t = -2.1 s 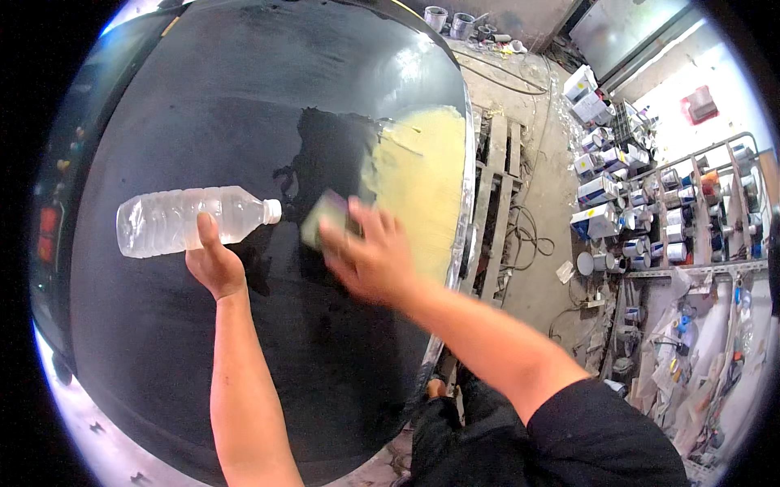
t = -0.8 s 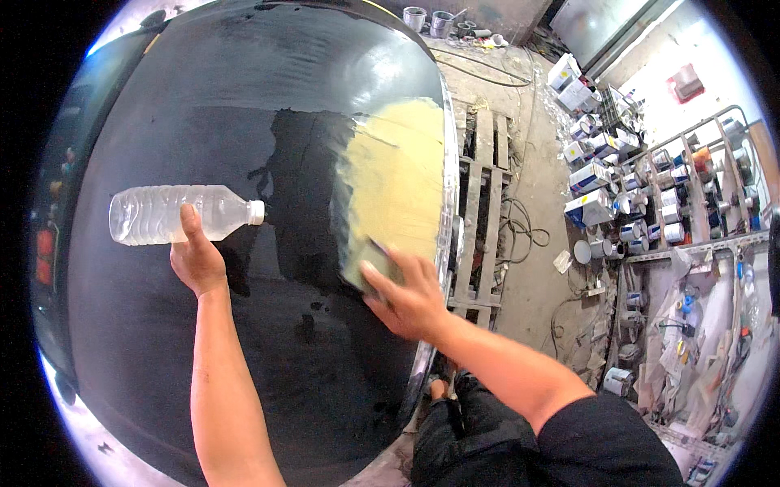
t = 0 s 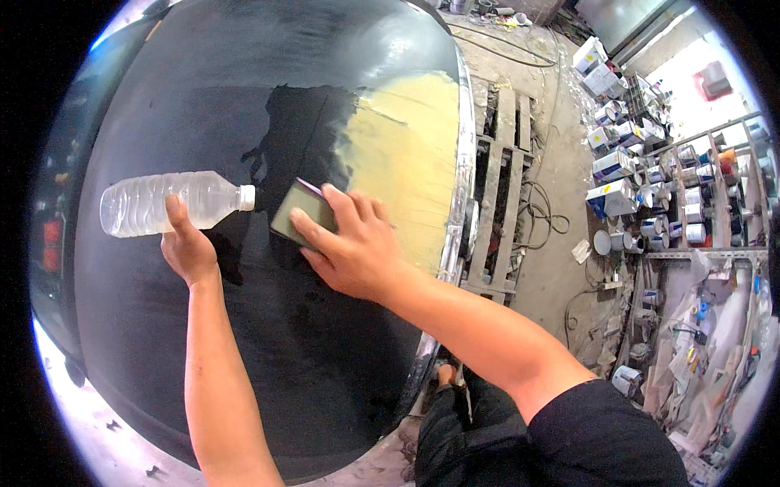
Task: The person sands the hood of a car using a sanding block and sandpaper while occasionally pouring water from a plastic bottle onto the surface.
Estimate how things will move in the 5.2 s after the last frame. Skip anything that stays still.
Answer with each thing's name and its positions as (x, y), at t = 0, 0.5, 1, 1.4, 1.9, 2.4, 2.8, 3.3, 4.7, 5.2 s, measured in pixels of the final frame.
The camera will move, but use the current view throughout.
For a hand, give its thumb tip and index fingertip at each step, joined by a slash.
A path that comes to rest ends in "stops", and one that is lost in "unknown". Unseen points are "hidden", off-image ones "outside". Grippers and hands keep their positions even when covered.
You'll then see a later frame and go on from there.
purple sanding block wrapped in sandpaper: (307, 217) (299, 246) (337, 232) (337, 191) (356, 194) (376, 273) (377, 253) (390, 300) (428, 295) (429, 240)
left hand: (171, 193)/(181, 197) (166, 201)/(180, 201) (168, 199)/(180, 202) (169, 194)/(177, 197) (167, 193)/(175, 199) (166, 193)/(174, 198) stops
right hand: (315, 249)/(297, 215) (311, 279)/(287, 248) (348, 267)/(328, 234) (345, 222)/(330, 188) (359, 225)/(354, 193) (382, 298)/(366, 277) (382, 281)/(369, 259) (392, 321)/(386, 302) (413, 313)/(427, 285) (419, 267)/(426, 235)

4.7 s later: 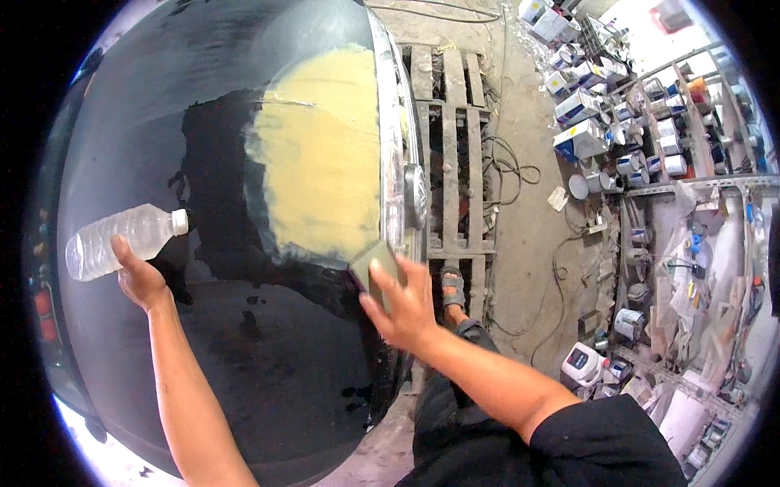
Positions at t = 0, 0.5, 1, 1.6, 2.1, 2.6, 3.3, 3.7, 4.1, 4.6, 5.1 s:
purple sanding block wrapped in sandpaper: (378, 273) (366, 215) (310, 245) (359, 304) (363, 298) (334, 253) (332, 215) (346, 120) (360, 122) (383, 126) (392, 120)
right hand: (368, 294)/(373, 262) (364, 245)/(359, 211) (324, 274)/(292, 256) (374, 319)/(343, 314) (381, 316)/(345, 308) (347, 280)/(317, 260) (339, 244)/(323, 211) (346, 164)/(342, 129) (355, 150)/(358, 116) (371, 145)/(381, 117) (379, 134)/(395, 111)

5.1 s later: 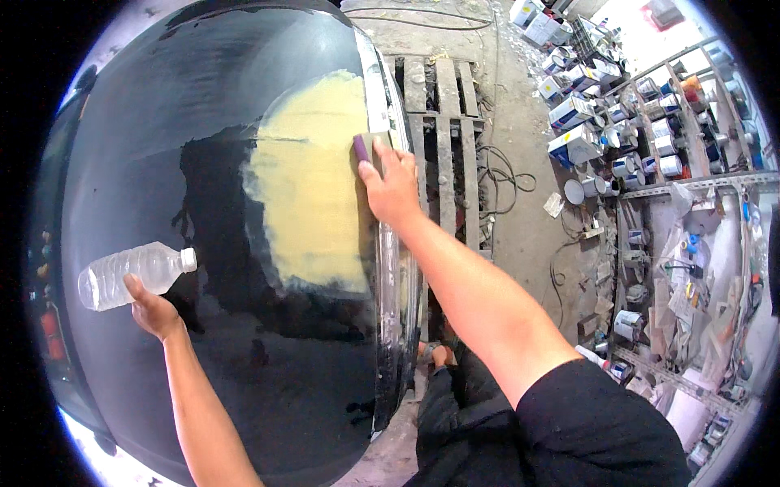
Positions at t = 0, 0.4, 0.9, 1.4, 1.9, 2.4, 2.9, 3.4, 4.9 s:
purple sanding block wrapped in sandpaper: (375, 155) (365, 204) (313, 192) (298, 209) (271, 213) (257, 201) (253, 212) (251, 220) (231, 159)
right hand: (364, 169)/(378, 144) (356, 226)/(362, 193) (322, 224)/(304, 193) (310, 240)/(293, 213) (286, 243)/(264, 217) (275, 235)/(250, 208) (273, 244)/(248, 218) (271, 253)/(242, 225) (243, 187)/(224, 160)

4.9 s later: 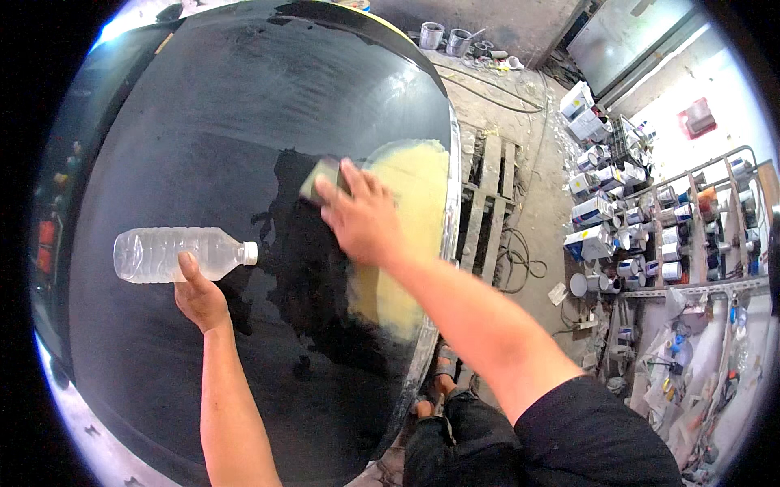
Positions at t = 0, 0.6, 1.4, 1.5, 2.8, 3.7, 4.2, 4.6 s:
clear plastic water bottle: (182, 254) (177, 266) (175, 272) (172, 276) (175, 276) (178, 260) (176, 256) (176, 250)
purple sanding block wrapped in sandpaper: (327, 183) (328, 200) (317, 187) (328, 203) (339, 241) hidden hidden hidden
left hand: (179, 255)/(186, 252) (177, 268)/(180, 264) (172, 275)/(182, 270) (170, 277)/(179, 273) (173, 277)/(182, 275) (176, 258)/(183, 256) (172, 253)/(179, 252) (171, 249)/(176, 250)
right hand: (328, 213)/(320, 180) (337, 234)/(324, 203) (334, 221)/(318, 188) (345, 231)/(329, 200) (347, 266)/(329, 238) (300, 271)/(289, 239) (318, 281)/(310, 256) (334, 218)/(332, 201)

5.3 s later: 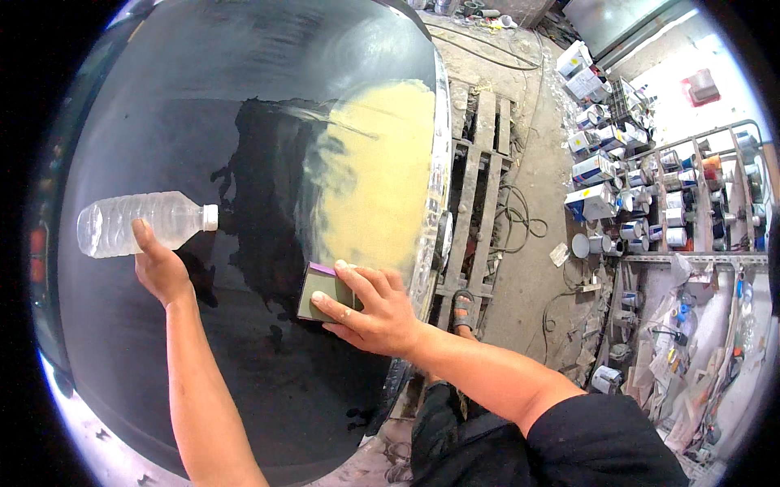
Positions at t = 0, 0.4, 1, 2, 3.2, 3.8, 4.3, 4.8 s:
clear plastic water bottle: (145, 223) (145, 221) (143, 227) (141, 229) (142, 220) (156, 172) (165, 169) (170, 169)
purple sanding block wrapped in sandpaper: (329, 295) (321, 177) (354, 276) (372, 255) (427, 116) (408, 163) (404, 179) (381, 196)
left hand: (135, 219)/(144, 223) (139, 214)/(148, 217) (134, 222)/(145, 225) (130, 227)/(138, 229) (130, 221)/(140, 224) (147, 163)/(153, 176) (162, 155)/(166, 173) (165, 158)/(172, 174)
right hand: (328, 303)/(311, 278) (327, 226)/(316, 194) (352, 282)/(343, 255) (369, 268)/(368, 235) (411, 142)/(423, 118) (397, 198)/(407, 166) (399, 213)/(406, 180) (382, 226)/(378, 193)

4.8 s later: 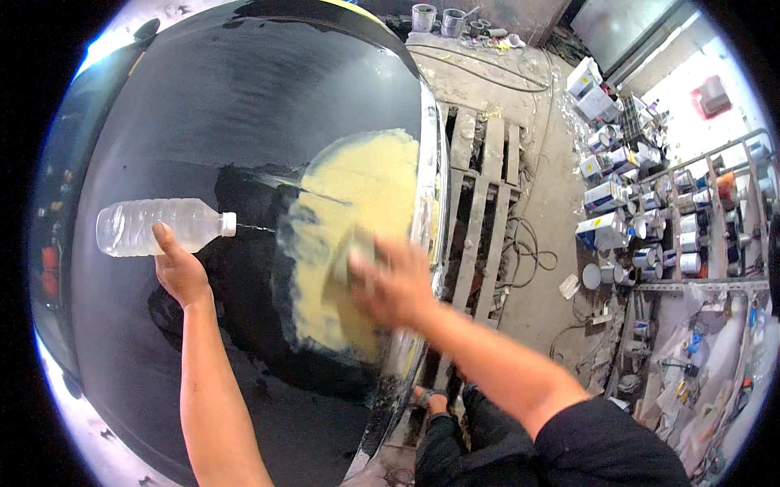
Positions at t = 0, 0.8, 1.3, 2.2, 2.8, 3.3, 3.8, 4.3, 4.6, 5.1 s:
clear plastic water bottle: (163, 226) (165, 220) (169, 218) (161, 228) (158, 238) (156, 243) (152, 240) (150, 244) (150, 247) (156, 235)
purple sanding block wrapped in sandpaper: (358, 259) (332, 165) (317, 167) (279, 179) (354, 227) (319, 277) (278, 265) (259, 274) (275, 319) (295, 322)
left hand: (156, 221)/(168, 227) (158, 218)/(169, 220) (161, 217)/(169, 220) (154, 228)/(164, 225) (155, 236)/(164, 231) (152, 242)/(163, 234) (149, 238)/(161, 228) (143, 242)/(155, 229) (141, 248)/(154, 231) (148, 235)/(160, 223)
right hand: (362, 287)/(353, 259) (334, 200)/(331, 167) (315, 209)/(306, 177) (286, 215)/(272, 180) (343, 246)/(327, 215) (322, 291)/(299, 263) (289, 286)/(266, 256) (273, 295)/(250, 267) (287, 334)/(263, 311) (299, 333)/(279, 307)

